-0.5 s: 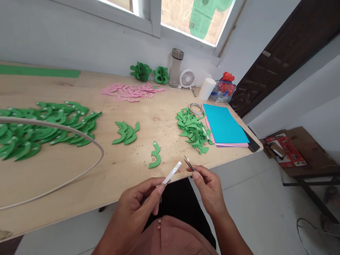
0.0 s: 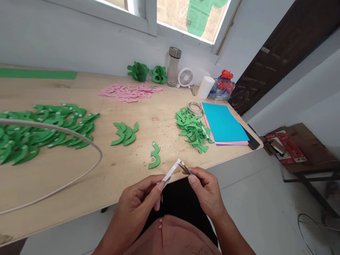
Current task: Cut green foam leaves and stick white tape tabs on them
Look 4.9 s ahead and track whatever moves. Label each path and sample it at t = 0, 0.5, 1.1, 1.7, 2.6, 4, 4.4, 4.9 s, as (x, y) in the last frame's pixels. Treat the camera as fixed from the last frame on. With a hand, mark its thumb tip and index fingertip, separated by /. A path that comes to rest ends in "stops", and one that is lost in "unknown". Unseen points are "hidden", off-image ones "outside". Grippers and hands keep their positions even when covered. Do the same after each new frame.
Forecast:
right hand: (189, 175)/(181, 175) (188, 176)/(180, 176) (188, 175)/(182, 182) (190, 174)/(185, 174) (185, 177)/(181, 175) (186, 177)/(183, 172) (185, 179)/(182, 173) (184, 181)/(181, 176)

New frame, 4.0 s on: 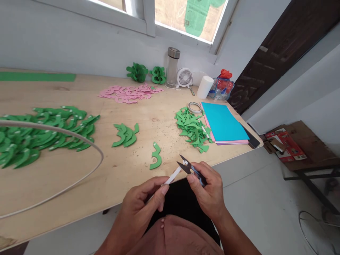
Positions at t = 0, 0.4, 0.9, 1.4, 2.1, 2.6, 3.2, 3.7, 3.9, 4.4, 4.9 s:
blue-handled thread snips: (192, 171) (190, 173) (190, 174) (190, 175) (190, 175) (192, 172) (208, 158) (207, 158) (205, 157) (190, 160) (180, 169)
roll of white tape: (165, 185) (163, 182) (164, 181) (163, 182) (164, 182) (165, 180) (168, 130) (161, 110) (162, 112) (163, 114) (163, 114)
left hand: (167, 188)/(173, 180) (164, 184)/(170, 176) (166, 183)/(172, 174) (165, 185)/(171, 175) (165, 184)/(172, 176) (165, 182)/(172, 174) (169, 131)/(173, 127) (173, 113)/(172, 106) (175, 114)/(174, 109) (174, 137)/(175, 140) (167, 157)/(171, 159)
right hand: (188, 176)/(185, 171) (186, 178)/(183, 173) (186, 180)/(182, 176) (185, 179)/(181, 178) (187, 178)/(184, 177) (190, 174)/(186, 172) (204, 161)/(203, 157) (204, 161)/(203, 159) (202, 160)/(201, 158) (188, 163)/(188, 159) (178, 173)/(179, 166)

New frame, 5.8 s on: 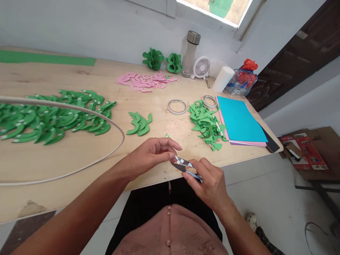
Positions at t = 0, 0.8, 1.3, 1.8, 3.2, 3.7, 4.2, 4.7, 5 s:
blue-handled thread snips: (188, 169) (186, 170) (186, 172) (188, 157) (192, 154) (193, 152) (192, 149) stops
curved green foam leaf: (167, 137) (167, 137) (167, 137) (167, 137) (167, 137) (166, 149) (170, 156) (174, 159) (173, 158)
left hand: (178, 155)/(182, 152) (171, 156)/(178, 149) (165, 152)/(168, 145) (167, 158)/(167, 145) (164, 148)/(165, 147) (164, 149)/(166, 149) (174, 149)/(172, 149) (178, 152)/(175, 148) (181, 159)/(179, 161)
right hand: (185, 174)/(188, 164) (183, 175)/(185, 165) (184, 178)/(185, 170) (182, 163)/(181, 160) (183, 156)/(185, 161) (185, 155)/(187, 159) (184, 154)/(185, 156) (181, 151)/(182, 154) (182, 151)/(183, 153)

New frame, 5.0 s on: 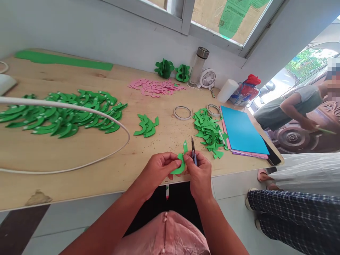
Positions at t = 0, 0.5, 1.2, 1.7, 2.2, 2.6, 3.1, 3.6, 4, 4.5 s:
blue-handled thread snips: (194, 152) (191, 156) (188, 159) (188, 160) (188, 161) (191, 162) (187, 162) (185, 163) (183, 166) (185, 170)
curved green foam leaf: (181, 159) (179, 155) (180, 156) (179, 156) (178, 157) (178, 157) (179, 157) (172, 151) (169, 146) (163, 143)
left hand: (184, 163)/(182, 165) (181, 162)/(179, 163) (180, 164)/(179, 165) (181, 165)/(179, 167) (179, 165)/(178, 166) (179, 164)/(176, 166) (182, 164)/(179, 165) (172, 159)/(167, 157) (169, 159)/(172, 154) (165, 160)/(167, 156)
right hand: (186, 156)/(186, 157) (183, 160)/(183, 160) (181, 162)/(181, 163) (181, 162)/(180, 164) (181, 163)/(179, 165) (184, 163)/(181, 161) (181, 163)/(181, 165) (181, 165)/(183, 164) (181, 169)/(182, 166) (185, 172)/(185, 168)

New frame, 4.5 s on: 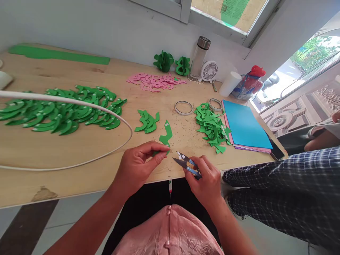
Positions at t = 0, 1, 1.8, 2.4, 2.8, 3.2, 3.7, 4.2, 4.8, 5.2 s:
blue-handled thread snips: (188, 165) (184, 165) (189, 164) (198, 156) (198, 158) (203, 162) stops
curved green foam leaf: (165, 138) (173, 150) (166, 146) (171, 147) (173, 148) (176, 151) (178, 151) (185, 155) (185, 155) (187, 151)
left hand: (168, 155)/(169, 151) (176, 160)/(174, 160) (171, 154)/(168, 155) (176, 158)/(173, 159) (178, 160)/(176, 160) (180, 165)/(183, 163) (178, 166)/(184, 164) (176, 166)/(180, 167) (178, 165)/(179, 152) (177, 163)/(178, 164)
right hand: (188, 167)/(188, 164) (184, 167)/(185, 162) (190, 166)/(190, 161) (197, 158)/(200, 154) (196, 161)/(198, 154) (186, 164)/(183, 161) (187, 162)/(185, 166) (184, 168)/(183, 172) (183, 166)/(182, 168) (186, 161)/(185, 163)

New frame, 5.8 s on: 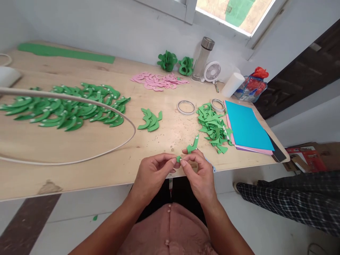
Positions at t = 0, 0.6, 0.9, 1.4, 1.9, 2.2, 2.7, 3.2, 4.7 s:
curved green foam leaf: (189, 150) (191, 150) (190, 150) (189, 150) (189, 150) (190, 150) (189, 151) (186, 150) (182, 144)
left hand: (179, 160)/(181, 164) (177, 162)/(183, 161) (177, 163)/(183, 161) (176, 164)/(184, 162) (176, 165)/(184, 161) (177, 165)/(183, 164) (172, 166)/(177, 166) (173, 161)/(175, 163) (175, 159)/(179, 152)
right hand: (182, 162)/(181, 164) (182, 161)/(179, 164) (181, 162)/(178, 165) (181, 162)/(177, 165) (180, 162)/(178, 165) (180, 163)/(178, 165) (180, 163)/(175, 164) (184, 163)/(179, 164) (179, 153)/(178, 160)

